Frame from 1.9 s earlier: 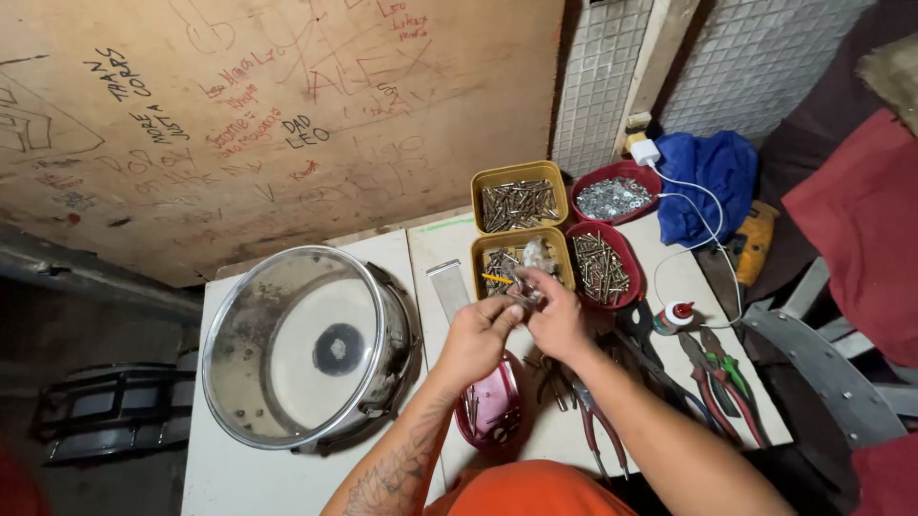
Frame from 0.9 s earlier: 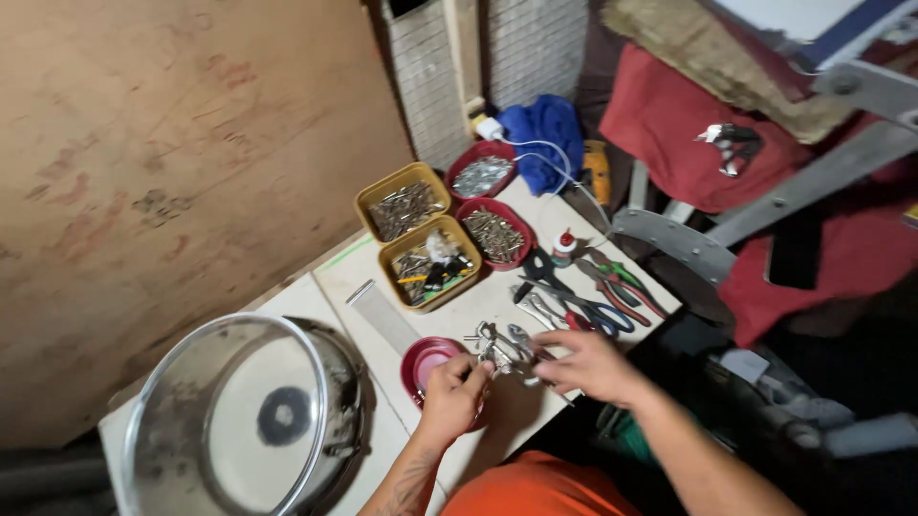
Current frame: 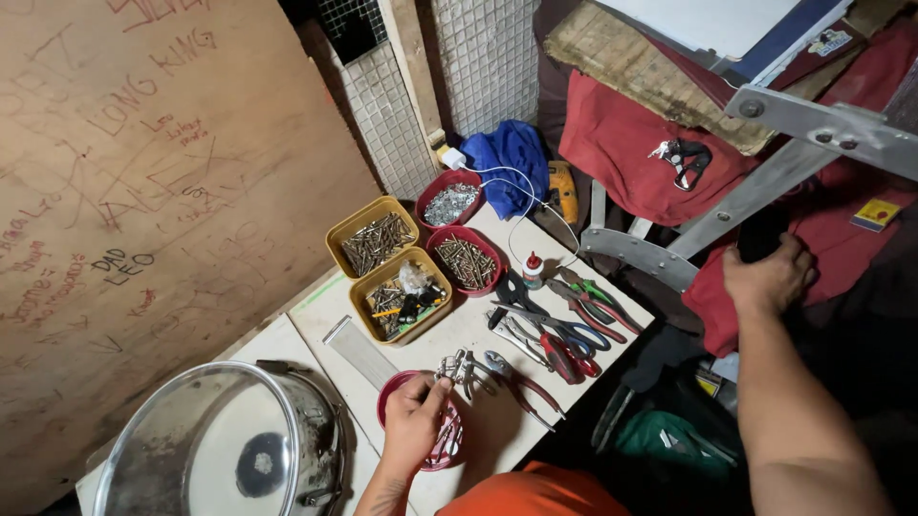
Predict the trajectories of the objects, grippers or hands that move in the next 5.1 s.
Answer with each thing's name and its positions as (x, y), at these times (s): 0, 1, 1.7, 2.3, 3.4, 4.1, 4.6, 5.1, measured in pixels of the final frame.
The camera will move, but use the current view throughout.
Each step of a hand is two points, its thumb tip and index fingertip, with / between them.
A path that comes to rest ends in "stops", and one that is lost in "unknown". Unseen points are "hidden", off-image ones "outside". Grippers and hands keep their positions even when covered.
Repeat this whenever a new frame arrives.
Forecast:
bunch of metal keys and hex wrenches on a ring: (446, 378) (436, 383) (431, 399) (415, 411) (414, 370) (378, 398) (366, 420) (367, 419)
black smartphone: (760, 235) (770, 243) (768, 253) (768, 253) (768, 253) hidden hidden hidden
left hand: (447, 379)/(439, 407) (432, 387)/(426, 414) (426, 401)/(422, 426) (411, 412)/(404, 440) (400, 380)/(403, 398) (370, 415)/(366, 404) (354, 430)/(362, 425) (353, 442)/(348, 432)
right hand: (736, 246)/(786, 236) (739, 253)/(802, 233) (679, 316)/(695, 311) (720, 294)/(764, 278) (438, 366)/(429, 353) (382, 407)/(373, 378) (368, 421)/(358, 410) (377, 398)/(371, 399)

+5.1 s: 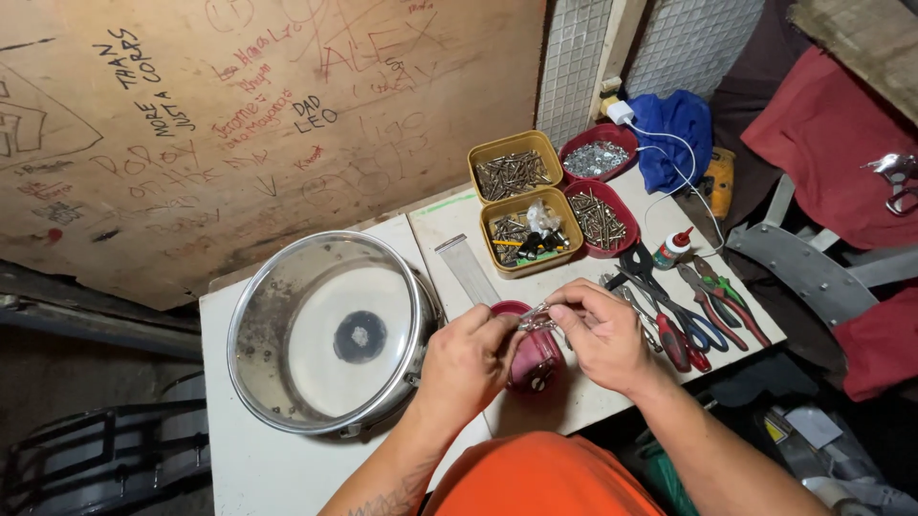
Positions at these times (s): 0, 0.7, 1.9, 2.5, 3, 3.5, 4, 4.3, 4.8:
bunch of metal keys and hex wrenches on a ring: (539, 320) (550, 339) (544, 339) (537, 333) (541, 342) (542, 347) (547, 322) (539, 332) (564, 335)
left hand: (522, 334)/(519, 324) (534, 343)/(535, 329) (519, 340)/(519, 314) (512, 363)/(524, 313) (524, 333)/(525, 320) (515, 346)/(520, 328) (525, 334)/(526, 328) (525, 329)/(527, 331) (497, 299)/(505, 308)
right hand: (552, 305)/(544, 304) (565, 308)/(559, 301) (551, 317)/(543, 310) (538, 341)/(539, 327) (550, 330)/(545, 330) (546, 327)/(536, 326) (539, 333)/(536, 302) (542, 346)/(537, 317) (577, 300)/(568, 298)

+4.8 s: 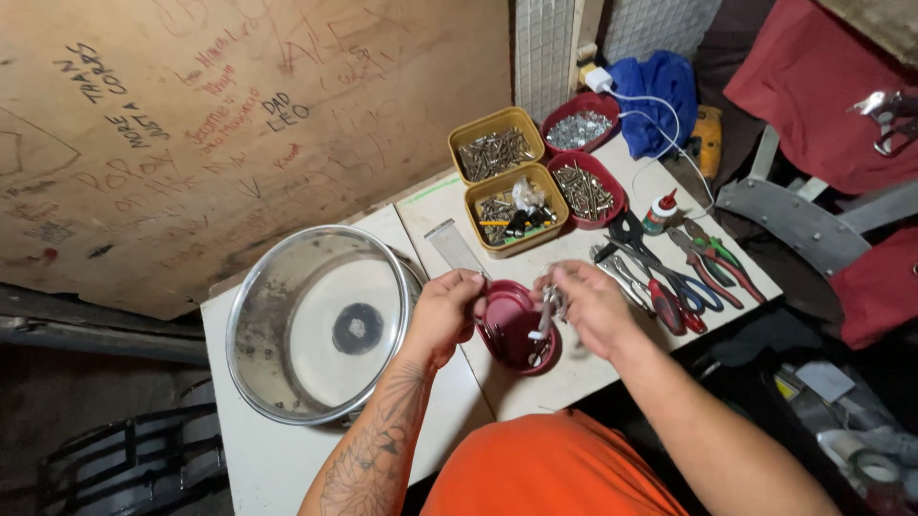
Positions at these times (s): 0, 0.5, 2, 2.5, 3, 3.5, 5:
bunch of metal keys and hex wrenches on a ring: (548, 308) (613, 306) (645, 395) (646, 390) (617, 361) (598, 340) (531, 313)
single silver hex key: hidden (468, 337) hidden hidden hidden (513, 318) hidden
left hand: (478, 277)/(486, 286) (465, 291)/(479, 316) (536, 413)/(549, 406) (535, 407)/(533, 401) (525, 337)/(520, 345) (492, 301)/(495, 302) (503, 310)/(506, 305)
right hand: (558, 272)/(549, 271) (635, 265)/(627, 268) (674, 358)/(665, 357) (673, 351)/(664, 352) (640, 322)/(632, 322) (612, 301)/(606, 303) (541, 297)/(532, 297)

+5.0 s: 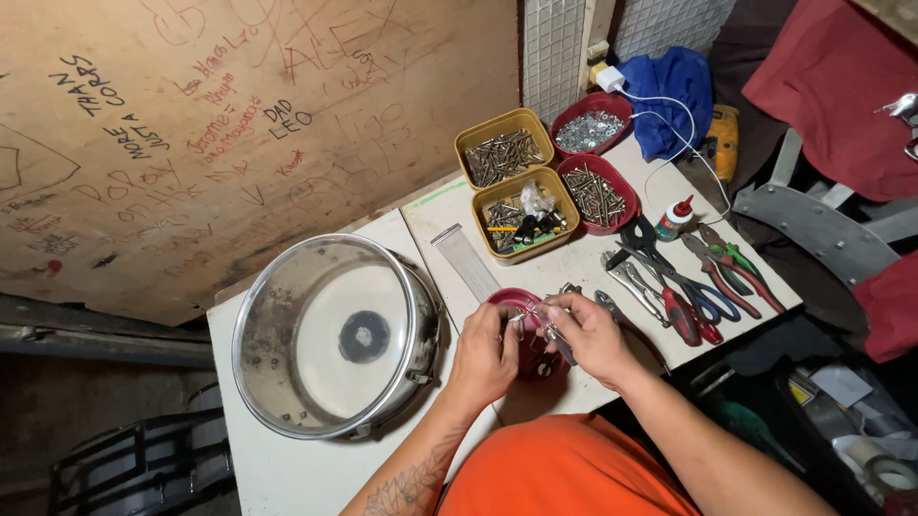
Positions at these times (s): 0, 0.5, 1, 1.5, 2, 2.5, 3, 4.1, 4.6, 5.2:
bunch of metal keys and hex wrenches on a ring: (542, 325) (538, 329) (549, 348) (545, 349) (542, 347) (541, 347) (536, 348) (553, 344) (548, 346) (546, 349)
left hand: (514, 323)/(517, 317) (522, 330)/(526, 317) (545, 352)/(546, 341) (546, 353)/(546, 348) (540, 345)/(546, 342) (546, 356)/(546, 349) (543, 342)/(545, 342) (581, 376)/(539, 372) (556, 364)/(536, 373) (537, 360)/(520, 376)
right hand: (552, 308)/(543, 308) (558, 318)/(544, 315) (559, 323)/(548, 321) (556, 334)/(554, 334) (552, 331)/(551, 326) (557, 327)/(548, 325) (553, 332)/(542, 332) (568, 324)/(562, 322) (556, 342)/(547, 342) (554, 362)/(550, 358)

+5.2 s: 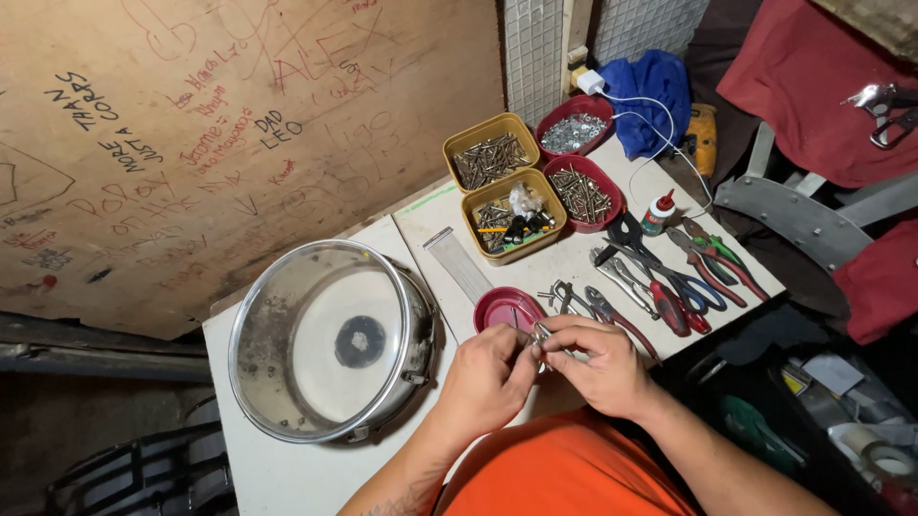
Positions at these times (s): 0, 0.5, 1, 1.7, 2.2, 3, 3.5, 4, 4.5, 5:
bunch of metal keys and hex wrenches on a ring: (541, 340) (537, 345) (499, 338) (428, 355) (422, 385) (413, 422) (418, 378) (444, 356) (474, 353) (490, 364)
left hand: (532, 350)/(515, 367) (520, 345)/(509, 357) (494, 344)/(483, 357) (417, 361)/(423, 360) (413, 397)/(416, 393) (400, 431)/(403, 424) (406, 390)/(409, 396) (434, 365)/(438, 371) (460, 361)/(461, 362) (470, 372)/(471, 368)
right hand: (548, 352)/(544, 348) (550, 355)/(547, 351) (510, 352)/(509, 345) (444, 367)/(431, 351) (445, 412)/(430, 387) (428, 443)/(404, 423) (429, 398)/(408, 369) (452, 370)/(439, 341) (473, 367)/(474, 346) (490, 375)/(477, 350)

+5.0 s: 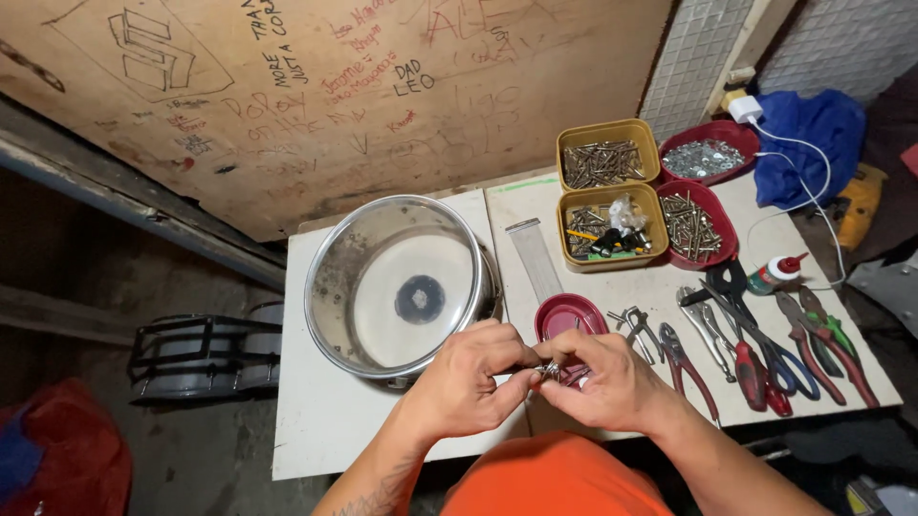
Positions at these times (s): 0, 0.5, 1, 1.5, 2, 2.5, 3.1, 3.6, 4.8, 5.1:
bunch of metal keys and hex wrenches on a ring: (554, 371) (561, 380) (574, 363) (579, 352) (585, 357) (579, 363) (578, 364) (581, 367) (595, 352) (581, 379)
left hand: (535, 373)/(536, 370) (540, 370)/(538, 370) (555, 354)/(550, 354) (565, 349)/(562, 354) (571, 363)/(574, 357) (566, 365)/(575, 355) (567, 362)/(566, 364) (569, 366)/(570, 365) (582, 350)/(581, 354) (560, 321)/(565, 313)
right hand: (546, 381)/(542, 352) (550, 389)/(562, 364) (558, 367)/(560, 358) (571, 368)/(572, 367) (588, 361)/(593, 352) (590, 361)/(593, 342) (585, 364)/(589, 356) (587, 375)/(594, 370) (585, 365)/(587, 371) (571, 394)/(572, 392)

